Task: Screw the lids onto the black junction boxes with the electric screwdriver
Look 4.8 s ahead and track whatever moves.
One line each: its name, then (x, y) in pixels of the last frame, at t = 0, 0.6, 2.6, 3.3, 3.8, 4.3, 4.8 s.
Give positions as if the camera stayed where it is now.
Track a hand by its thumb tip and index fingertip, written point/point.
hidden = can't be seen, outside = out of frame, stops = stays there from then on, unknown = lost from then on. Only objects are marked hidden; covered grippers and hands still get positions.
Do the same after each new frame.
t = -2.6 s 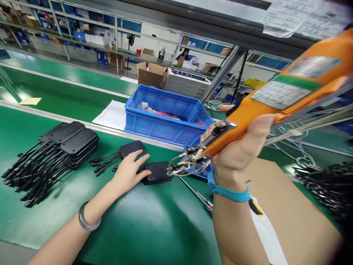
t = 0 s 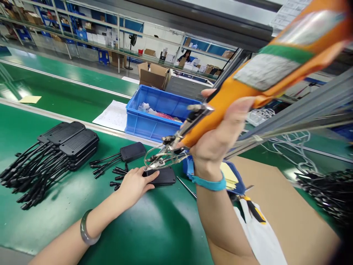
orange electric screwdriver: (245, 90) (182, 110) hidden (240, 142) (232, 133) (225, 125) (227, 130)
black junction box with cables: (161, 176) (158, 175) (134, 148) stops
left hand: (152, 185)/(158, 172) (151, 186)/(157, 172) (131, 159)/(134, 148) (151, 187)/(156, 174) (150, 188)/(156, 174) stops
right hand: (247, 96)/(206, 93) (179, 118)/(165, 119) unknown

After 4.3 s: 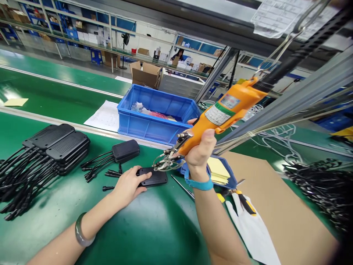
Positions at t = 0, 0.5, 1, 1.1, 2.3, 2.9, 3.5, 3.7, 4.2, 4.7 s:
orange electric screwdriver: (212, 121) (214, 126) (223, 93) (194, 108) hidden (201, 137) (266, 114) (239, 124) (218, 138) hidden
black junction box with cables: (152, 176) (153, 176) (156, 176) (156, 176) (150, 174) (149, 174) (127, 145) stops
left hand: (144, 188)/(151, 174) (142, 187)/(151, 173) (149, 187)/(155, 172) (149, 186)/(155, 172) (152, 187)/(150, 166) (150, 183)/(150, 168) (122, 154)/(123, 143) (128, 161)/(135, 151) (148, 187)/(151, 172) (147, 187)/(152, 174)
right hand: (212, 128)/(190, 125) (210, 136)/(190, 131) (220, 107)/(192, 100) (192, 117)/(175, 111) unknown

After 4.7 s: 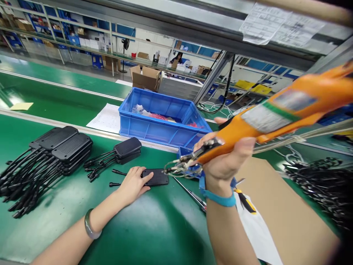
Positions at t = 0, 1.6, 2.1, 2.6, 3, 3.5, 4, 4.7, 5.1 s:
orange electric screwdriver: hidden (207, 109) (177, 124) (181, 125) (223, 118) (166, 139) (227, 135) (208, 97) (208, 97)
black junction box with cables: (155, 177) (157, 177) (149, 177) (150, 179) (152, 176) hidden hidden (132, 143) hidden
stack of black junction boxes: (128, 152) (128, 152) (128, 152) (128, 152) (128, 152) (128, 152) (128, 152) (129, 151) (139, 173)
left hand: (148, 187)/(153, 174) (148, 185)/(156, 174) (146, 185)/(153, 176) (146, 187)/(150, 175) (147, 182)/(145, 169) unknown

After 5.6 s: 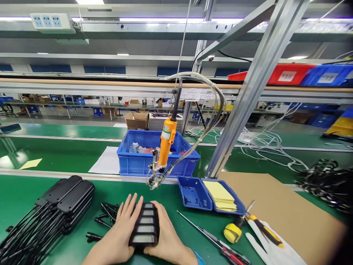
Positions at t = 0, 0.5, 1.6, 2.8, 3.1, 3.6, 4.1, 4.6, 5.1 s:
stack of black junction boxes: (144, 225) (135, 195) (145, 220) (145, 225) (141, 224) (148, 214) (151, 208) (143, 219) (146, 218)
left hand: (128, 245)/(142, 199) (130, 200)/(136, 196) (129, 225)/(131, 219) (130, 220)/(137, 222) (136, 223)/(140, 224) (138, 235)/(129, 206) (143, 227)/(139, 208) (134, 231)/(138, 221) (129, 232)/(135, 226)
right hand: (146, 253)/(150, 203) (171, 220)/(163, 197) (162, 224)/(158, 211) (156, 236)/(166, 211) (151, 236)/(160, 209) (166, 220)/(159, 205) (149, 229)/(163, 199) (156, 226)/(156, 208) (160, 223)/(162, 205)

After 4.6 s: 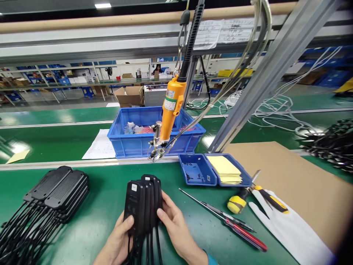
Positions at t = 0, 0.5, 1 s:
right hand: (158, 210)/(157, 189) (162, 207)/(163, 186) (161, 208)/(165, 187)

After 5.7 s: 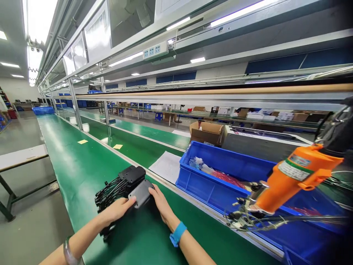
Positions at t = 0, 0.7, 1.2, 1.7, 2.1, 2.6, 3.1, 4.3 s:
orange electric screwdriver: (287, 180) (287, 180) (287, 180) (287, 180) (271, 169) (349, 185) outside outside
stack of black junction boxes: (141, 194) outside outside outside outside outside outside outside
right hand: (150, 187)/(146, 184) outside/(219, 259) outside/(213, 262) (238, 259)/outside (257, 182)/(270, 170) (341, 182)/(294, 174) outside/(304, 189) outside/(333, 208)

